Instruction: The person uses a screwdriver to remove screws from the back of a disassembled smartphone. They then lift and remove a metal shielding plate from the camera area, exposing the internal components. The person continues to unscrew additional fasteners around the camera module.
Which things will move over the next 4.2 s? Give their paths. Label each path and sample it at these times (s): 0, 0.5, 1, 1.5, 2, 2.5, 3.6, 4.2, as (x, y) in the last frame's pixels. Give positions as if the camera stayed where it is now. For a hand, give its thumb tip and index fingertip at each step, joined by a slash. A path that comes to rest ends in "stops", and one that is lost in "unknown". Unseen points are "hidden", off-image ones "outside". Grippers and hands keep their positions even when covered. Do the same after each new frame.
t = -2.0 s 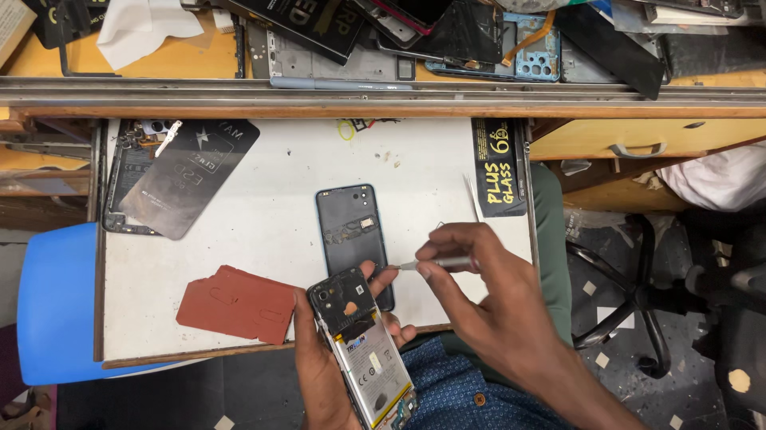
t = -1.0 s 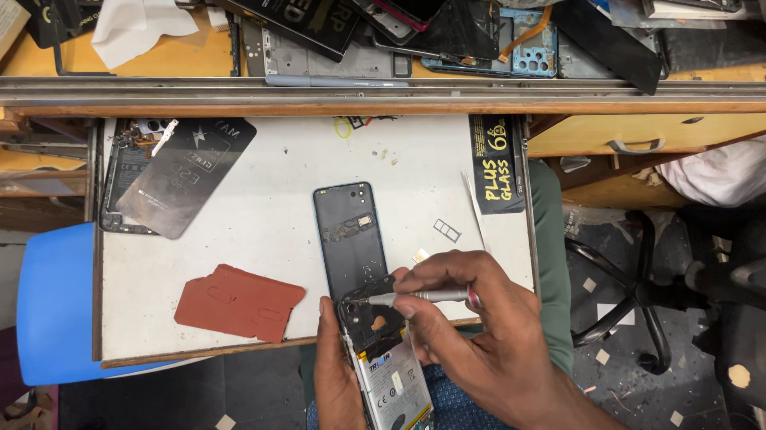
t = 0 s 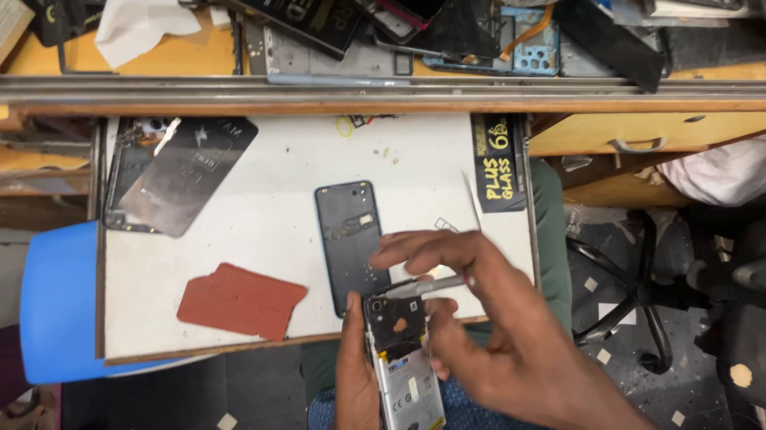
opened smartphone with exposed battery: (405, 368) (400, 367) (397, 366) (387, 355) (371, 353) (365, 346) (376, 354) (378, 357)
silver screwdriver with red cap: (421, 287) (432, 276) (429, 274) (435, 263) (457, 249) (425, 251) (477, 280) (460, 277)
black shielding plate: (395, 319) (392, 318) (387, 315) (372, 303) (351, 302) (342, 295) (355, 306) (355, 309)
left hand: (348, 301)/(423, 297) (341, 299)/(412, 303) (334, 301)/(412, 296) (317, 288)/(403, 271) (294, 294)/(384, 266) (288, 297)/(367, 259) (293, 307)/(398, 271) (290, 298)/(402, 273)
right hand: (415, 302)/(419, 259) (428, 285)/(428, 246) (427, 278)/(426, 245) (432, 263)/(438, 231) (449, 250)/(461, 219) (414, 254)/(422, 230) (491, 256)/(490, 250) (477, 248)/(464, 255)

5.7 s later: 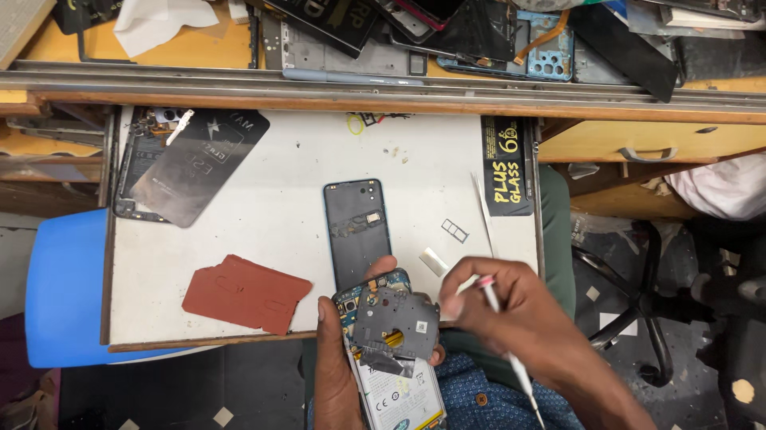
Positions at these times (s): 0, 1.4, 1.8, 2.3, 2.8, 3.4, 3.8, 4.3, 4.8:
opened smartphone with exposed battery: (388, 362) (402, 357) (403, 357) (409, 363) (414, 366) (416, 369) (423, 376) (428, 378) (431, 381)
silver screwdriver with red cap: (513, 356) (580, 303) (560, 298) (540, 349) (506, 358) (496, 348) (511, 372) (520, 374) (546, 383)
black shielding plate: (395, 326) (514, 236) (490, 230) (444, 305) (410, 320) (408, 319) (418, 331) (430, 334) (427, 343)
left hand: (317, 298)/(389, 266) (323, 294)/(405, 258) (329, 291)/(408, 259) (336, 288)/(418, 261) (343, 295)/(419, 270) (404, 308)/(421, 276) (404, 313)/(434, 280) (421, 317)/(440, 319) (411, 316)/(432, 322)
right hand: (445, 308)/(449, 316) (544, 223)/(534, 229) (525, 225)/(521, 231) (482, 286)/(480, 286) (447, 303)/(446, 293) (438, 302)/(437, 283) (438, 317)/(418, 300) (456, 331)/(446, 323) (470, 337)/(448, 318)

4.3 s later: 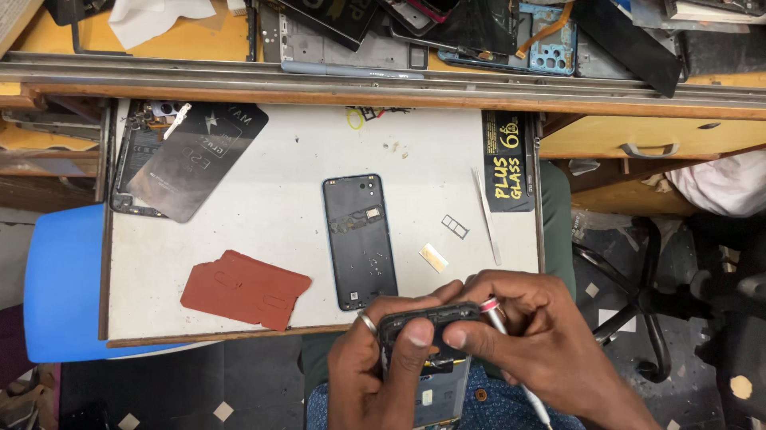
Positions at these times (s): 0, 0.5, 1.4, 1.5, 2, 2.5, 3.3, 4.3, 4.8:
opened smartphone with exposed battery: (427, 374) (430, 377) (433, 368) (437, 359) (430, 353) (420, 355) (367, 356) (340, 351) (344, 346)
silver screwdriver with red cap: (521, 370) (546, 379) (548, 367) (548, 360) (543, 353) (526, 358) (511, 270) (498, 272) (428, 261)
black shielding plate: (430, 330) (427, 339) (426, 319) (432, 312) (428, 306) (413, 306) (341, 304) (307, 302) (316, 297)
left hand: (421, 313)/(440, 315) (411, 312)/(432, 318) (418, 308)/(435, 293) (414, 315)/(436, 290) (400, 309)/(427, 291) (381, 299)/(413, 287) (301, 326)/(330, 266) (328, 305)/(322, 257) (335, 290)/(342, 273)
right hand: (456, 327)/(445, 319) (470, 333)/(447, 314) (467, 328)/(460, 314) (468, 313)/(462, 308) (461, 310)/(460, 306) (446, 310)/(449, 302) (513, 241)/(507, 210) (480, 269)/(500, 256) (419, 260)/(435, 261)

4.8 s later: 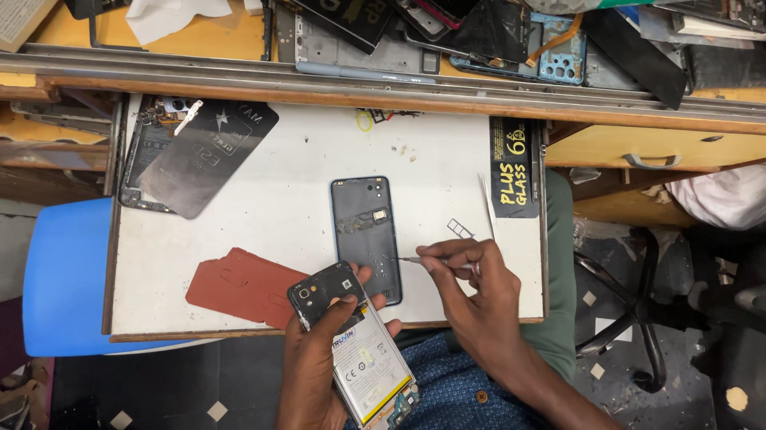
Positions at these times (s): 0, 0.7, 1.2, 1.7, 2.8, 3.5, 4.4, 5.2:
opened smartphone with exposed battery: (354, 345) (359, 347) (372, 345) (372, 346) (377, 347) stops
silver screwdriver with red cap: (439, 263) (443, 261) (463, 302) (456, 307) (458, 307) (472, 292) (470, 297) (469, 297)
black shielding plate: (327, 296) (334, 295) (350, 294) stops
left hand: (347, 289)/(353, 273) (353, 290)/(359, 272) (382, 299)/(378, 265) (384, 304)/(380, 268) (386, 309)/(387, 268) (379, 312)/(384, 268) stops
right hand: (430, 262)/(447, 263) (436, 258)/(456, 258) (460, 304)/(483, 295) (447, 311)/(464, 298) (449, 311)/(473, 296) (467, 291)/(490, 277) stops

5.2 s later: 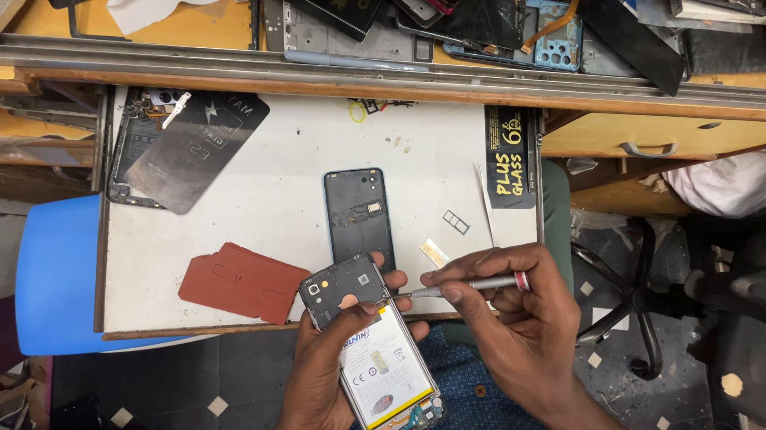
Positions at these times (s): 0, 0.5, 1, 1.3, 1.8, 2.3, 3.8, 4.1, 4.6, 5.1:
silver screwdriver with red cap: (463, 287) (463, 284) (463, 280) (462, 281) (462, 287) (460, 295) (448, 304) (446, 302) (444, 290) (445, 290)
right hand: (459, 285)/(481, 268) (460, 282)/(481, 265) (461, 276)/(481, 260) (459, 278)/(479, 261) (456, 284)/(478, 268) (453, 300)/(476, 280) (430, 311)/(449, 282) (426, 312)/(450, 284) (424, 301)/(434, 255) (443, 318)/(446, 278)

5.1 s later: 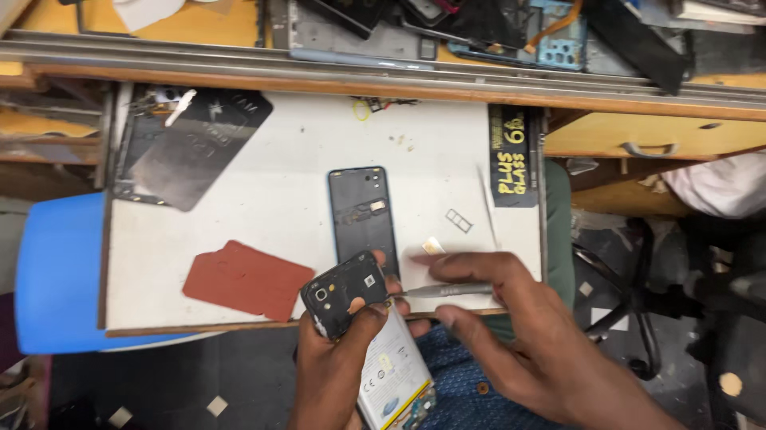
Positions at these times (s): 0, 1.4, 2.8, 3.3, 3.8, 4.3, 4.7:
opened smartphone with exposed battery: (372, 343) (356, 350) (365, 342) (374, 345) stops
silver screwdriver with red cap: (448, 290) (431, 263) (446, 249) (443, 250) (441, 250) (435, 264) (432, 265)
black shielding plate: (346, 291) (328, 301) (340, 291) (351, 295) (352, 296) (354, 298) (361, 301)
left hand: (381, 313)/(377, 263) (360, 308)/(357, 279) (367, 295)/(372, 262) (378, 309)/(384, 266) (380, 311)/(384, 269) (382, 308)/(384, 272) (389, 317)/(395, 281)
right hand: (446, 319)/(449, 279) (427, 273)/(438, 261) (453, 251)/(467, 237) (447, 255)/(460, 239) (443, 255)/(457, 241) (437, 273)/(447, 262) (423, 291)/(431, 268)

